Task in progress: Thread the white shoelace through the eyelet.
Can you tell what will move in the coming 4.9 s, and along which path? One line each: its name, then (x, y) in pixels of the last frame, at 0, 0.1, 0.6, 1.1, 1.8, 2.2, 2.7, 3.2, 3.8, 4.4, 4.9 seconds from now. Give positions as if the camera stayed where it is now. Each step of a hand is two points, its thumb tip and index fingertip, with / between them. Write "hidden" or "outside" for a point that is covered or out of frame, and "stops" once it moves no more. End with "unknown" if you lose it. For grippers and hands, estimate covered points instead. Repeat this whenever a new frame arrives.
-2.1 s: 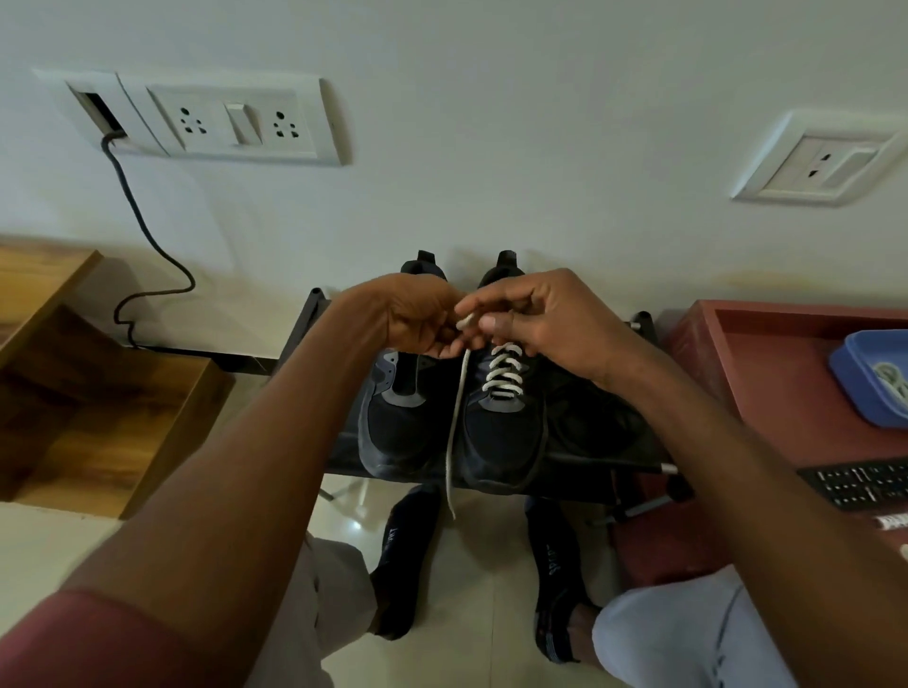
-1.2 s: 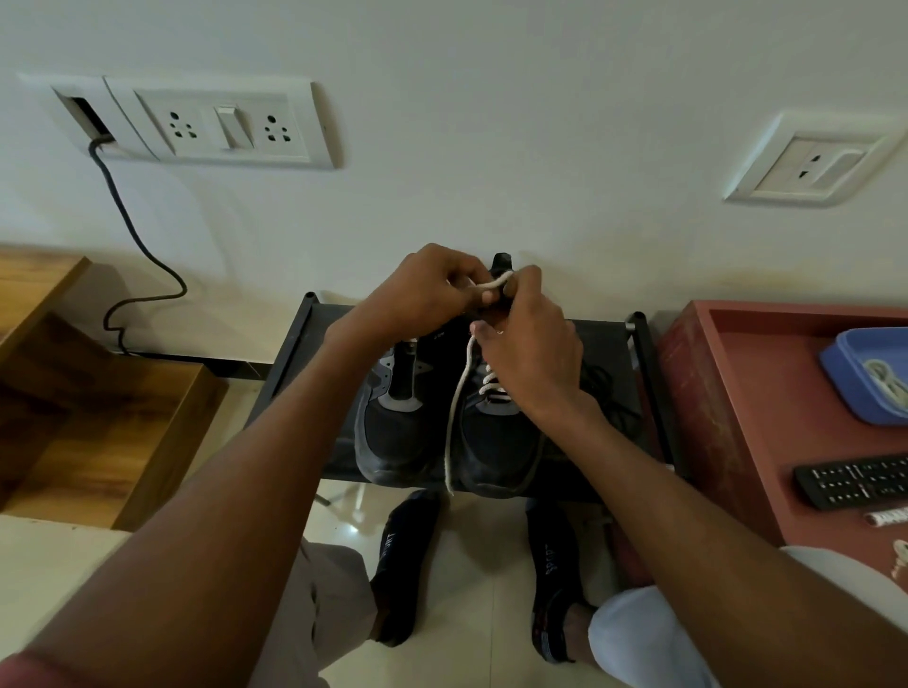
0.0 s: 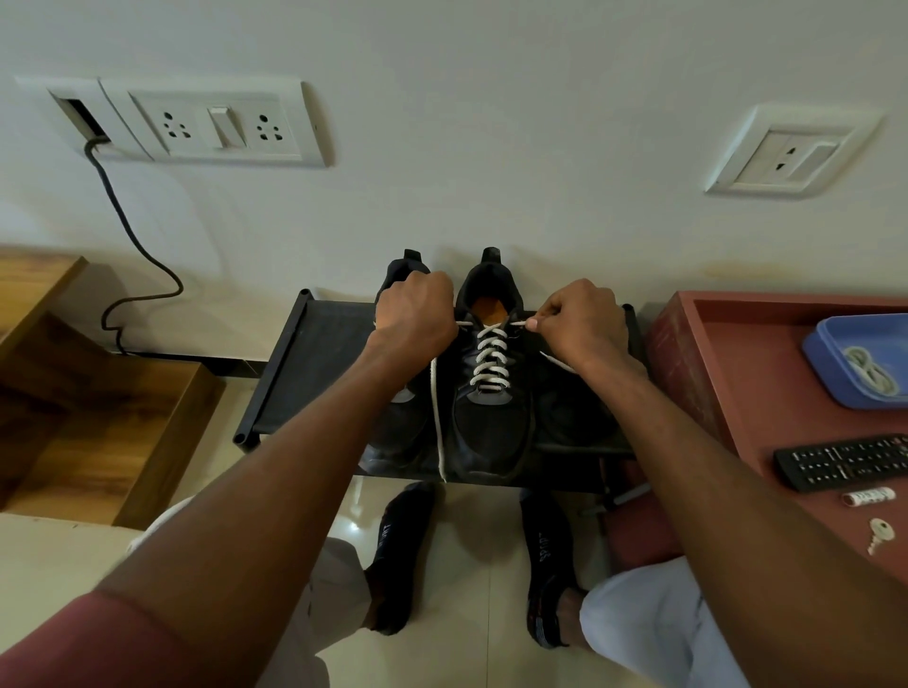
left hand: (438, 318)/(441, 316) (438, 319)/(441, 316) (486, 277)/(480, 327) (483, 282)/(476, 304) (489, 256)/(486, 252) (486, 255)/(485, 268) (494, 266)/(487, 278) (461, 334)/(452, 312) (451, 313)/(445, 311) (478, 256)/(478, 287) (492, 298)/(496, 304)
right hand: (526, 323)/(536, 327) (524, 326)/(535, 334) (483, 335)/(474, 329) (488, 327)/(484, 319) (506, 270)/(490, 267) (484, 273)/(494, 272) (496, 261)/(508, 262) (505, 348)/(525, 326) (547, 329)/(555, 329) (515, 268)/(500, 282) (499, 298)/(493, 289)

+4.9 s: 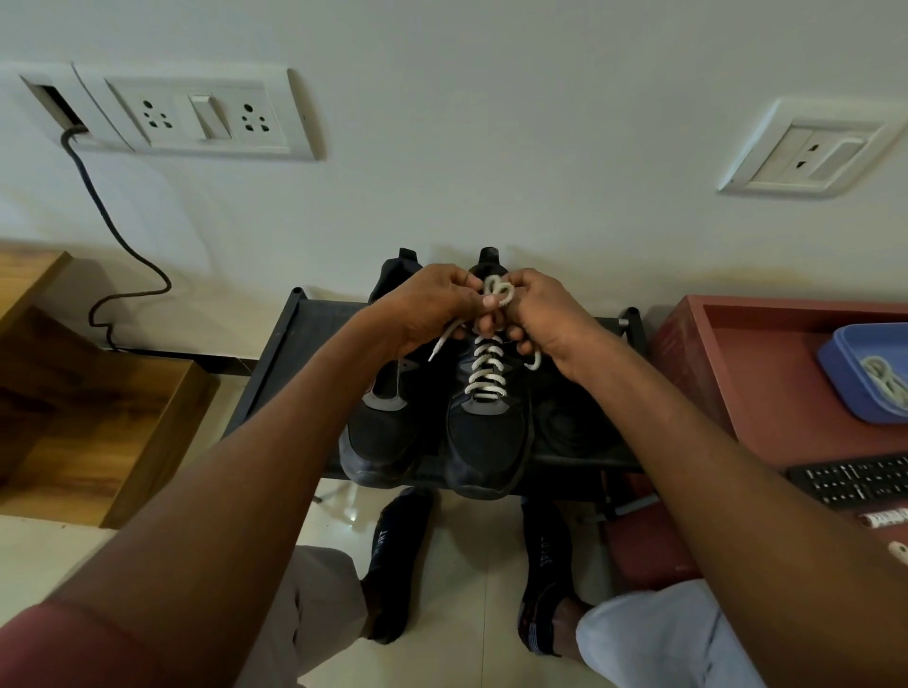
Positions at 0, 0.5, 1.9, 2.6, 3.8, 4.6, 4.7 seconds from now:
left hand: (490, 302)/(494, 308) (491, 300)/(484, 297) (454, 296)/(452, 306) (447, 330)/(438, 322) (465, 292)/(457, 306) (462, 345)/(450, 333) (461, 347)/(449, 341)
right hand: (497, 302)/(491, 292) (510, 272)/(499, 293) (537, 316)/(537, 329) (551, 362)/(544, 361) (534, 324)/(523, 332) (491, 346)/(509, 360) (479, 344)/(502, 362)

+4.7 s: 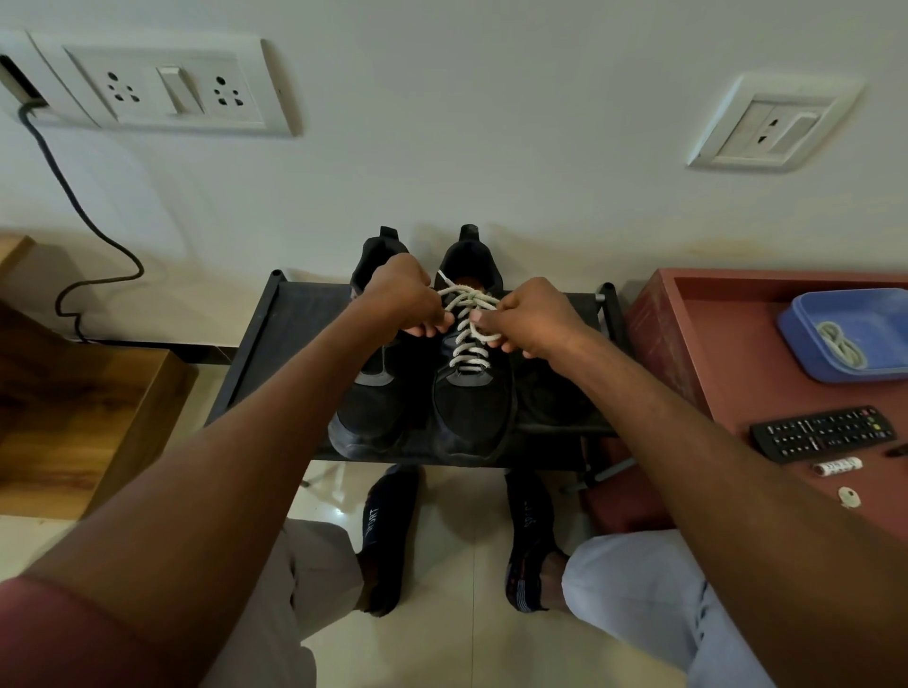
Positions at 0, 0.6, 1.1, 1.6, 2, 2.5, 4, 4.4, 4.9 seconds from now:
white shoelace: (840, 345) (840, 345) (840, 345) (840, 345) (834, 339) (827, 333) (484, 273) (389, 377) (421, 381)
left hand: (445, 323)/(433, 317) (425, 307)/(421, 313) (445, 327)/(441, 321) (564, 301)/(567, 283) (754, 332)/(787, 282) (795, 386)/(829, 341) (447, 249)/(430, 275) (373, 206)/(378, 240) (392, 254)/(389, 289)
right hand: (463, 318)/(486, 335) (504, 334)/(501, 339) (521, 320)/(514, 317) (644, 302)/(625, 308) (886, 303)/(854, 302) (835, 337)/(854, 349) (579, 215)/(573, 228) (422, 244)/(420, 288) (408, 288)/(408, 269)

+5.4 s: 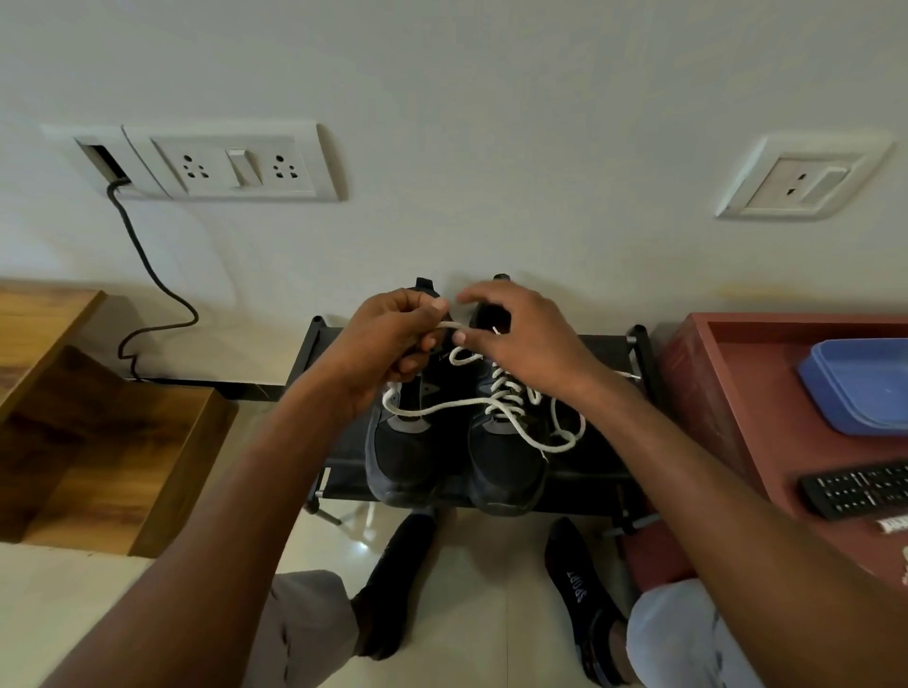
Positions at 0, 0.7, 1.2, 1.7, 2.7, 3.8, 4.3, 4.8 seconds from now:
white shoelace: (468, 403) (443, 320) (434, 367) (437, 391) (545, 371) (545, 380) (551, 390) (552, 389)
left hand: (444, 303)/(441, 319) (403, 317)/(404, 331) (394, 352)/(392, 368) (406, 380)/(410, 388) (441, 435)/(419, 372) (400, 414)/(424, 410) (409, 418)/(427, 418) (409, 418)/(424, 415)
right hand: (454, 338)/(452, 316) (507, 328)/(505, 320) (491, 363)/(494, 333) (434, 412)/(432, 388) (469, 393)/(452, 397) (444, 398)/(440, 401) (443, 404)/(441, 418) (440, 403)/(441, 410)

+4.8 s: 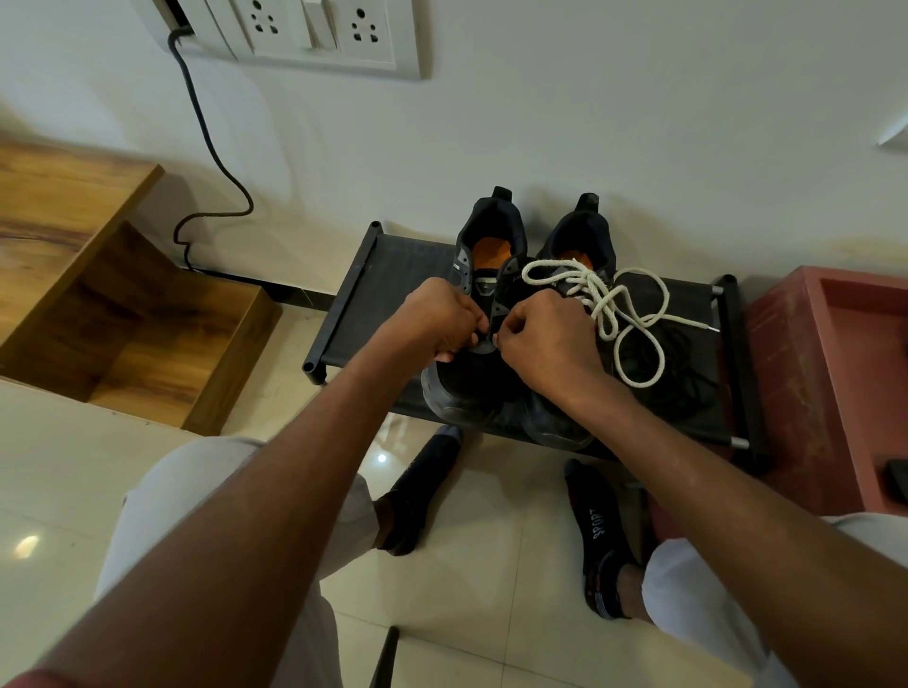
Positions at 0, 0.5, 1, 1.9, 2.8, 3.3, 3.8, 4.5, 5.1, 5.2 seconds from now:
white shoelace: (636, 323) (632, 322) (567, 389) (555, 385) (549, 384) (499, 334) (483, 328) (634, 321) (628, 323) (627, 323)
left hand: (467, 335)/(483, 335) (475, 333)/(486, 332) (482, 334)/(492, 332) (486, 336)/(492, 338) (499, 330)/(495, 331) (425, 246)/(424, 257) (478, 231)/(472, 248) (445, 329)/(473, 302) (440, 321)/(459, 306) (439, 324)/(457, 307)
right hand: (502, 325)/(502, 333) (500, 339)/(480, 288) (529, 321)/(497, 308) (502, 338)/(495, 320) (510, 332)/(504, 321) (516, 328)/(507, 324) (483, 277)/(464, 266) (483, 305)/(476, 300) (464, 316)/(460, 315) (460, 318)/(456, 317)

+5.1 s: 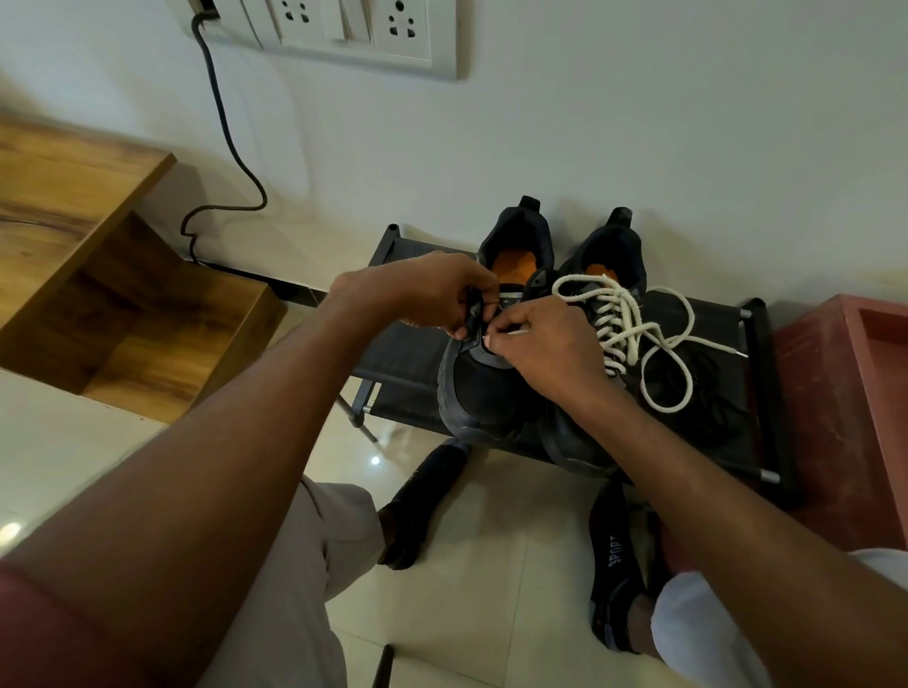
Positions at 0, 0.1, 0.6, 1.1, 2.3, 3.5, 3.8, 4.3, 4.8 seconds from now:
left hand: (461, 333)/(482, 318) (461, 336)/(480, 319) (459, 349)/(481, 315) (447, 367)/(445, 352) (462, 338)/(480, 314) (459, 324)/(482, 310) (457, 326)/(480, 309) (461, 333)/(483, 309) (467, 331)/(458, 310)
right hand: (488, 330)/(483, 328) (483, 331)/(479, 330) (485, 330)/(483, 325) (492, 330)/(484, 320) (481, 331)/(480, 329) (485, 330)/(484, 344) (482, 331)/(481, 347) (485, 330)/(491, 340) (478, 358)/(485, 309)

